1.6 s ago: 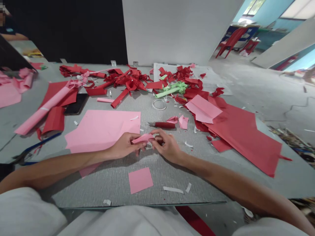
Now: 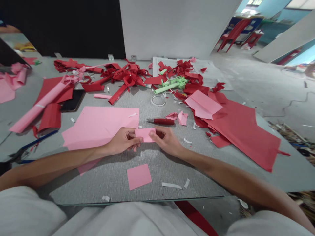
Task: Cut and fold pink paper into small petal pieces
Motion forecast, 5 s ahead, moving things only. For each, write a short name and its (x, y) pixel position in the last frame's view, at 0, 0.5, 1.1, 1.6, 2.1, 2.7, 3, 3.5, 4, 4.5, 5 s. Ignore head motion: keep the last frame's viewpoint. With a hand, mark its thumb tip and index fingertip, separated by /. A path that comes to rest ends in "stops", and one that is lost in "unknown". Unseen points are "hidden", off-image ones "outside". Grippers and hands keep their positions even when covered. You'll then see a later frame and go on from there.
small pink paper piece: (146, 135) (142, 130) (140, 128) (142, 132) (147, 131) (143, 131) (141, 133) (146, 139) stops
left hand: (148, 141)/(139, 142) (143, 134)/(141, 126) (142, 134)/(141, 129) (146, 138)/(139, 150) (146, 138)/(138, 149) (141, 134)/(131, 142) (137, 129)/(133, 134) (139, 140)/(145, 135) stops
right hand: (145, 135)/(148, 139) (151, 126)/(152, 123) (149, 126)/(154, 123) (143, 135)/(150, 140) (151, 126)/(154, 138) (148, 132)/(149, 129) (150, 136)/(144, 137) (153, 137)/(142, 138) (151, 139)/(141, 136) (151, 140)/(140, 134) (151, 144)/(141, 136)

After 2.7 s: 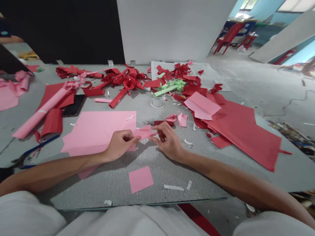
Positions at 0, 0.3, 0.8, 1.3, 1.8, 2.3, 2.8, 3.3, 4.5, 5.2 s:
small pink paper piece: (144, 133) (142, 135) (147, 141) (147, 141) (147, 141) (146, 142) (145, 143) (146, 140) (146, 139) (146, 138)
left hand: (142, 136)/(132, 144) (137, 132)/(133, 137) (139, 142)/(145, 138) (142, 144)/(146, 137) (140, 144)/(145, 138) (141, 144)/(146, 137) (142, 143)/(147, 138) (141, 144)/(145, 136) (141, 145)/(145, 141) (140, 149)/(146, 146)
right hand: (149, 134)/(149, 131) (150, 138)/(144, 139) (154, 139)/(143, 140) (152, 141)/(141, 138) (151, 142)/(140, 137) (152, 146)/(141, 138) (150, 147)/(140, 137) (152, 145)/(140, 137) (150, 149)/(139, 141) (151, 151)/(141, 146)

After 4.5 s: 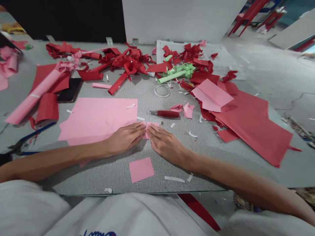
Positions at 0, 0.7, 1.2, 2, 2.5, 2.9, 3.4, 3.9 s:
small pink paper piece: (147, 130) (148, 128) (153, 128) (155, 125) (155, 130) (153, 135) (151, 135) (148, 132)
small pink paper half: hidden hidden (141, 126) (141, 122) (138, 120) hidden hidden hidden
left hand: (142, 136)/(147, 131) (141, 139)/(147, 137) (140, 139)/(147, 136) (141, 138)/(148, 137) (139, 132)/(142, 134) (146, 136)/(149, 130) (146, 131)/(145, 130) (145, 126)/(144, 126)
right hand: (151, 140)/(140, 131) (153, 142)/(142, 137) (153, 142)/(143, 136) (152, 142)/(145, 137) (157, 133)/(152, 125) (153, 135)/(147, 128) (152, 133)/(147, 128) (152, 127)/(151, 131)

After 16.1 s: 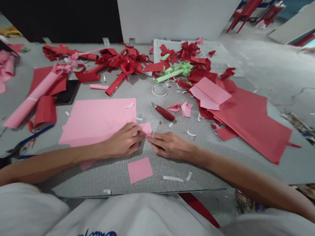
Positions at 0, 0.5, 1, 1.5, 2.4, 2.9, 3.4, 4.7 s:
small pink paper piece: (146, 129) (147, 130) (146, 129) (146, 129) (152, 136) (151, 136) (146, 138) (145, 139)
left hand: (137, 139)/(146, 139) (136, 139)/(148, 138) (137, 141)/(148, 139) (142, 150)/(148, 143) (140, 146)/(152, 139) (139, 143)/(150, 138) (140, 134)/(143, 128) (139, 134)/(143, 136)
right hand: (152, 145)/(145, 143) (152, 138)/(150, 139) (151, 139)/(148, 137) (154, 129)/(150, 124) (151, 126)/(148, 125) (151, 129)/(146, 132) (148, 136)/(144, 138) (148, 135)/(142, 136)

